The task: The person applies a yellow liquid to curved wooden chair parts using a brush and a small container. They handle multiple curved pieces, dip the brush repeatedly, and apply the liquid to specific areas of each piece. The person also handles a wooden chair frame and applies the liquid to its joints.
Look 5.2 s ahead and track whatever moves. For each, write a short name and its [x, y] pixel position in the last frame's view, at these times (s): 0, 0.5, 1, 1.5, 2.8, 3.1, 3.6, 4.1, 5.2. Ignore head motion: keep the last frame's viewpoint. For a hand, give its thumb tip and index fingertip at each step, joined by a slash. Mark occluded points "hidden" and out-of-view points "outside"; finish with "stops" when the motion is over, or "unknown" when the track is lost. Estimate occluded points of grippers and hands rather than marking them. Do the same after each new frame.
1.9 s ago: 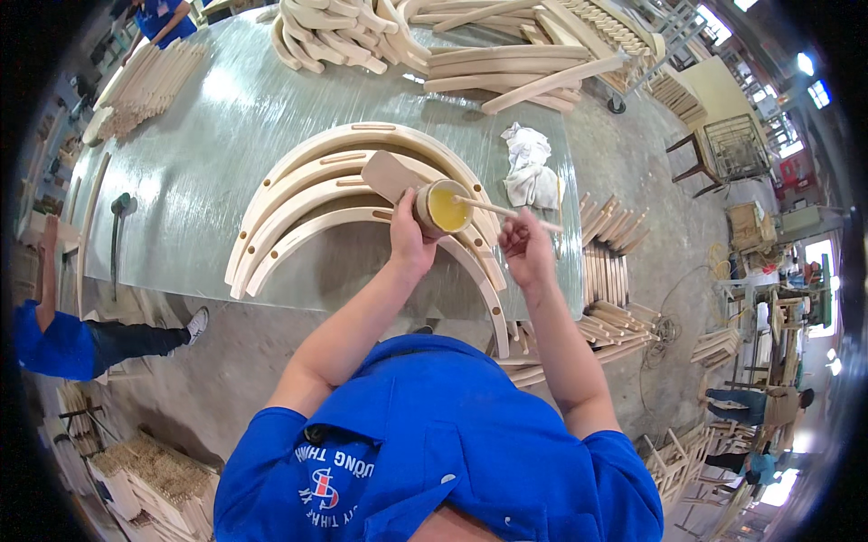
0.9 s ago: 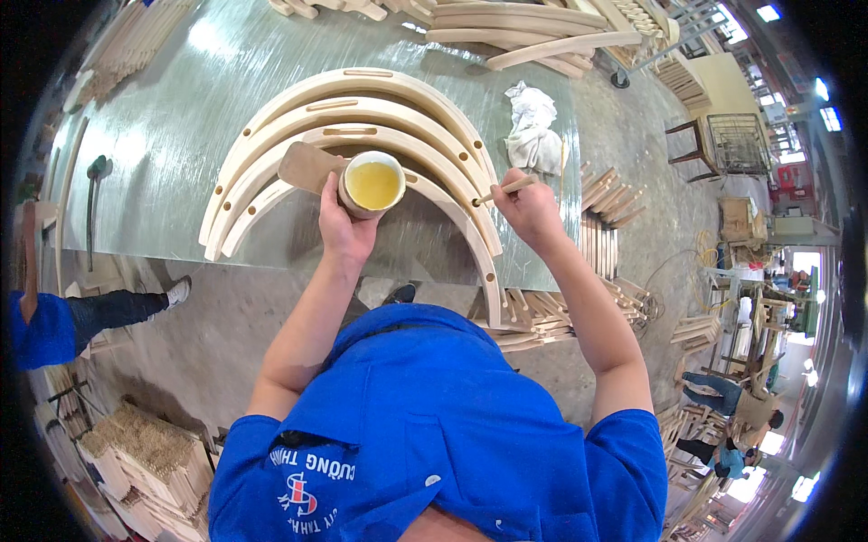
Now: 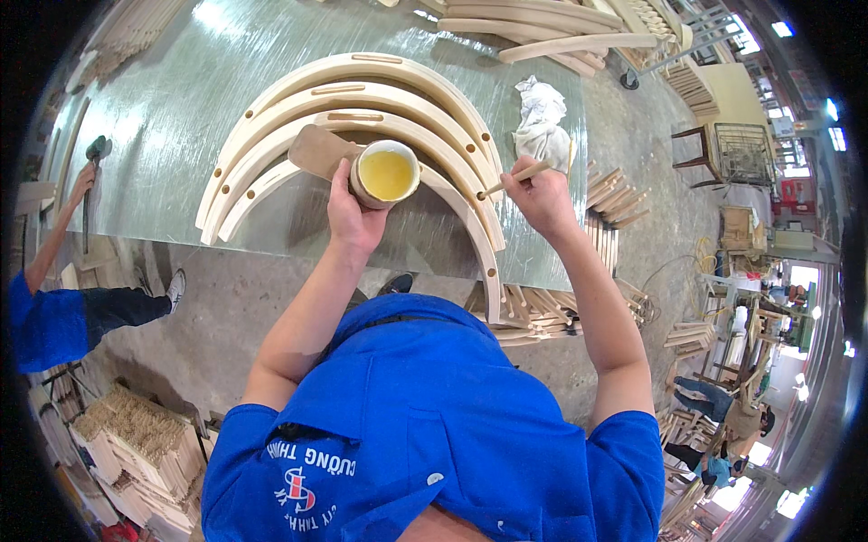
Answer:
small glue cup with flat wooden base: [384, 175] [386, 177] [388, 180] [449, 179] [425, 188] [412, 195] [368, 218] [289, 285] [297, 379]
thin wooden applicator stick: [515, 179] [512, 176] [519, 176] [564, 189] [572, 260] [543, 281] [530, 277] [536, 270] [508, 267]
left hand: [345, 162]/[367, 144] [346, 164]/[373, 148] [347, 165]/[373, 151] [407, 150]/[425, 141] [388, 165]/[413, 155] [371, 176]/[396, 164] [323, 206]/[345, 189] [252, 282]/[270, 264] [274, 387]/[280, 366]
right hand: [503, 179]/[514, 183] [500, 182]/[511, 183] [508, 179]/[519, 182] [560, 180]/[562, 183] [568, 250]/[576, 253] [529, 274]/[542, 280] [521, 269]/[529, 275] [516, 268]/[525, 269] [498, 275]/[511, 267]

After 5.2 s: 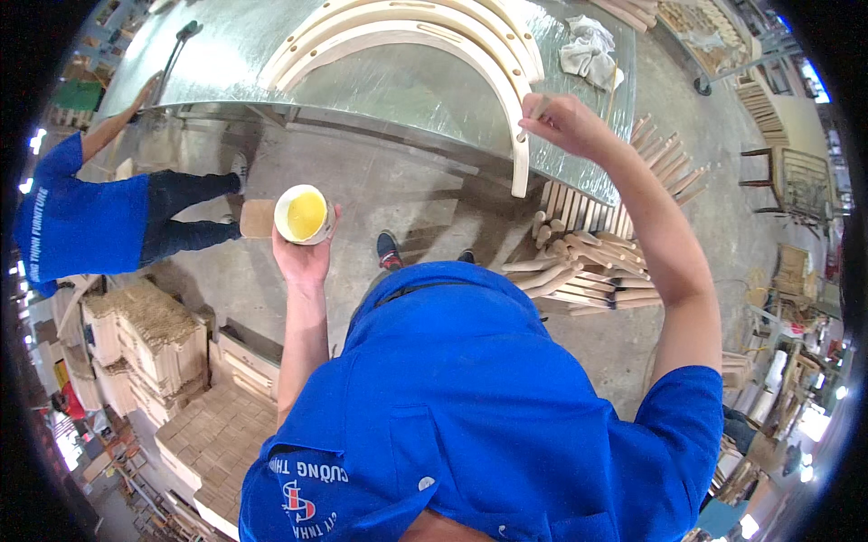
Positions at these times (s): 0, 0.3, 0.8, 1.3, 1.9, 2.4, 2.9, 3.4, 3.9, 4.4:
small glue cup with flat wooden base: [304, 215] [298, 237] [319, 221] [324, 193] [204, 114] [204, 103] [208, 113] [220, 95] outside outside
thin wooden applicator stick: [534, 115] [530, 98] [521, 97] [564, 73] [404, 13] [337, 48] [342, 36] outside [602, 67] outside
left hand: [278, 217]/[292, 196] [274, 240]/[285, 215] [287, 225]/[304, 197] [296, 195]/[314, 170] [186, 123]/[193, 103] [189, 111]/[196, 94] [194, 120]/[200, 103] [208, 94]/[218, 81] outside outside
right hand: [524, 121]/[538, 118] [521, 107]/[533, 106] [515, 115]/[524, 108] [554, 71]/[558, 74] [392, 21]/[376, 0] [320, 55]/[306, 40] [325, 48]/[305, 42] outside [591, 55]/[593, 58] outside

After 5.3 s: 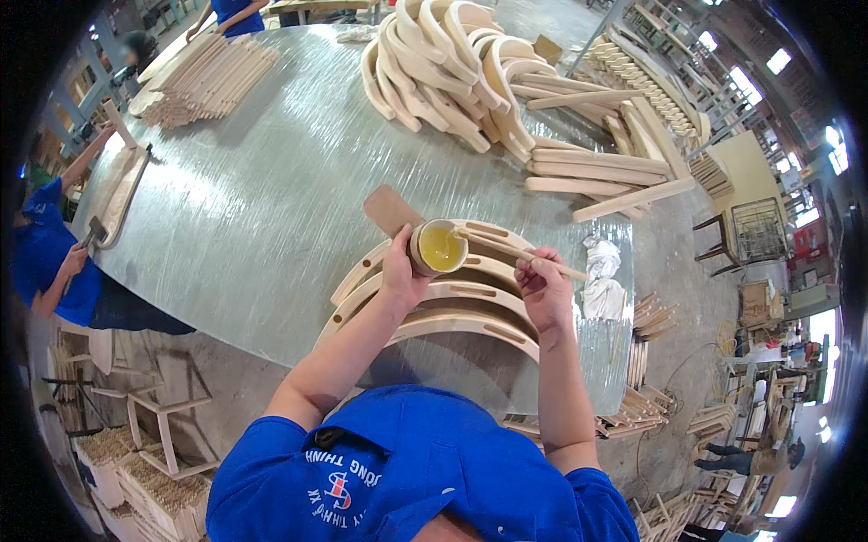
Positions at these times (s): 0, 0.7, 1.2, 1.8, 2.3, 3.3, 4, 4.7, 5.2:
small glue cup with flat wooden base: [437, 248] [437, 229] [376, 230] [374, 233] [357, 241] [377, 243] [443, 229] [431, 247] [435, 252]
thin wooden applicator stick: [519, 253] [531, 237] [526, 235] [534, 249] [502, 223] [531, 228] [537, 241] [504, 255] [501, 252]
left hand: [406, 227]/[428, 223] [407, 209]/[428, 207] [346, 219]/[366, 209] [343, 224]/[359, 211] [327, 232]/[346, 220] [345, 229]/[362, 217] [412, 208]/[422, 204] [395, 230]/[418, 223] [398, 231]/[417, 225]
right hand: [535, 258]/[538, 253] [546, 237]/[545, 244] [531, 232]/[536, 235] [520, 245]/[524, 247] [501, 221]/[509, 226] [533, 218]/[535, 232] [547, 235]/[546, 243] [523, 251]/[521, 258] [520, 242]/[518, 260]

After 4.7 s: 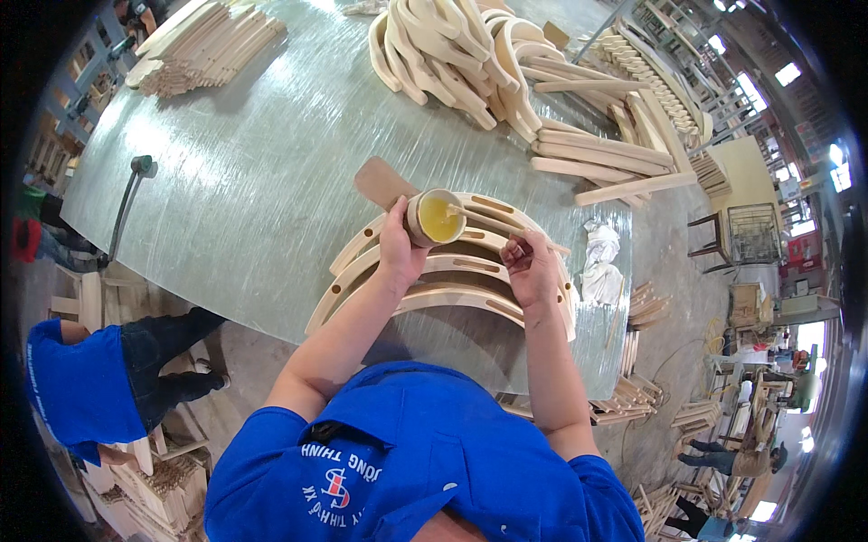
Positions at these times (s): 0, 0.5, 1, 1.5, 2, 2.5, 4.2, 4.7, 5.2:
small glue cup with flat wooden base: [435, 218] [440, 224] [442, 219] [373, 213] [354, 222] [356, 223] [385, 225] [429, 235] [428, 235]
thin wooden applicator stick: [510, 230] [507, 227] [502, 231] [515, 233] [485, 232] [472, 238] [527, 238] [506, 242] [500, 252]
left hand: [400, 199]/[423, 194] [403, 200]/[422, 195] [411, 200]/[435, 195] [340, 205]/[361, 194] [318, 216]/[338, 202] [321, 217]/[339, 203] [349, 212]/[369, 201] [394, 213]/[411, 205] [393, 217]/[412, 206]
right hand: [529, 227]/[526, 234] [527, 218]/[524, 236] [520, 231]/[516, 239] [519, 227]/[525, 231] [479, 228]/[488, 233] [468, 234]/[482, 243] [536, 224]/[536, 238] [517, 232]/[515, 244] [520, 252]/[520, 253]

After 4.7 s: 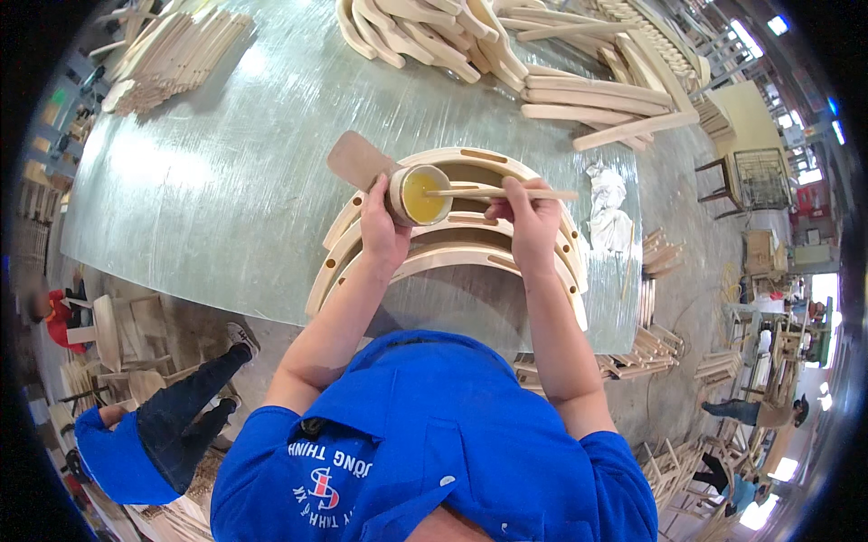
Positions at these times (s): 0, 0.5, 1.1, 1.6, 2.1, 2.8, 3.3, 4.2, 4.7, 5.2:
small glue cup with flat wooden base: [419, 195] [418, 195] [392, 201] [375, 206] [376, 203] [376, 203] [385, 196] [400, 193] [434, 224] [440, 248]
thin wooden applicator stick: [499, 192] [496, 204] [539, 217] [506, 226] [482, 236] [516, 235] [477, 243] [528, 241] [524, 236] [530, 253]
left hand: [379, 177]/[396, 166] [379, 181]/[398, 168] [355, 190]/[378, 176] [337, 198]/[354, 180] [337, 196]/[356, 178] [337, 194]/[353, 173] [348, 183]/[367, 166] [364, 174]/[380, 160] [394, 202]/[414, 185] [401, 230]/[422, 218]
right hand: [510, 180]/[510, 193] [518, 203]/[518, 203] [548, 208]/[551, 217] [501, 223]/[508, 228] [482, 231]/[494, 237] [502, 229]/[512, 237] [479, 235]/[485, 239] [521, 239]/[528, 241] [524, 232]/[528, 235] [555, 254]/[553, 252]

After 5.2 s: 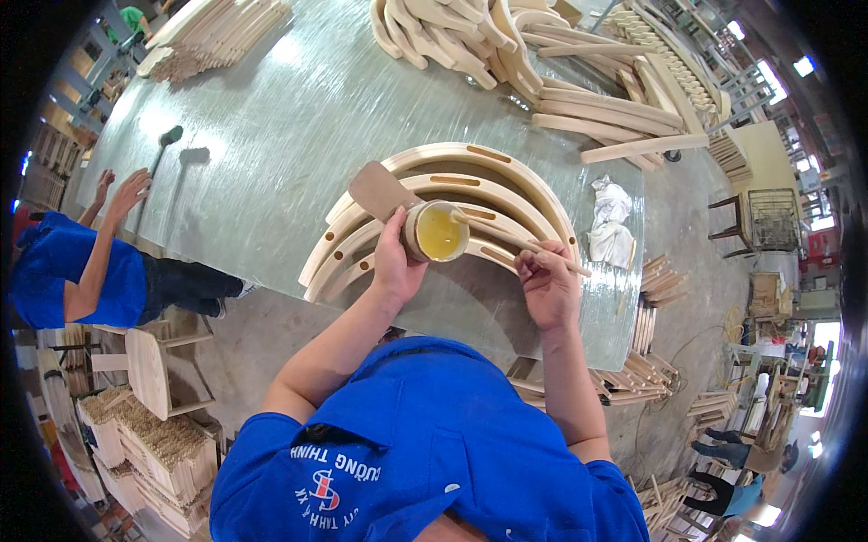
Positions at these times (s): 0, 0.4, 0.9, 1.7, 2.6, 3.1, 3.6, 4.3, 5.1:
small glue cup with flat wooden base: [435, 232] [463, 245] [451, 242] [413, 217] [415, 207] [416, 204] [428, 204] [446, 202] [598, 252]
thin wooden applicator stick: [522, 244] [538, 264] [524, 258] [547, 279] [520, 282] [533, 296] [497, 275] [552, 301] [602, 289]
left hand: [400, 209]/[422, 201] [429, 222]/[447, 212] [417, 221]/[439, 213] [381, 198]/[404, 191] [385, 182]/[406, 174] [389, 177]/[412, 171] unknown
right hand: [546, 247]/[545, 246] [554, 255]/[548, 269] [550, 260]/[545, 262] [554, 275]/[555, 284] [512, 274]/[516, 285] [528, 284]/[530, 295] [501, 271]/[505, 280] [548, 309]/[555, 303] [607, 323]/[602, 313]

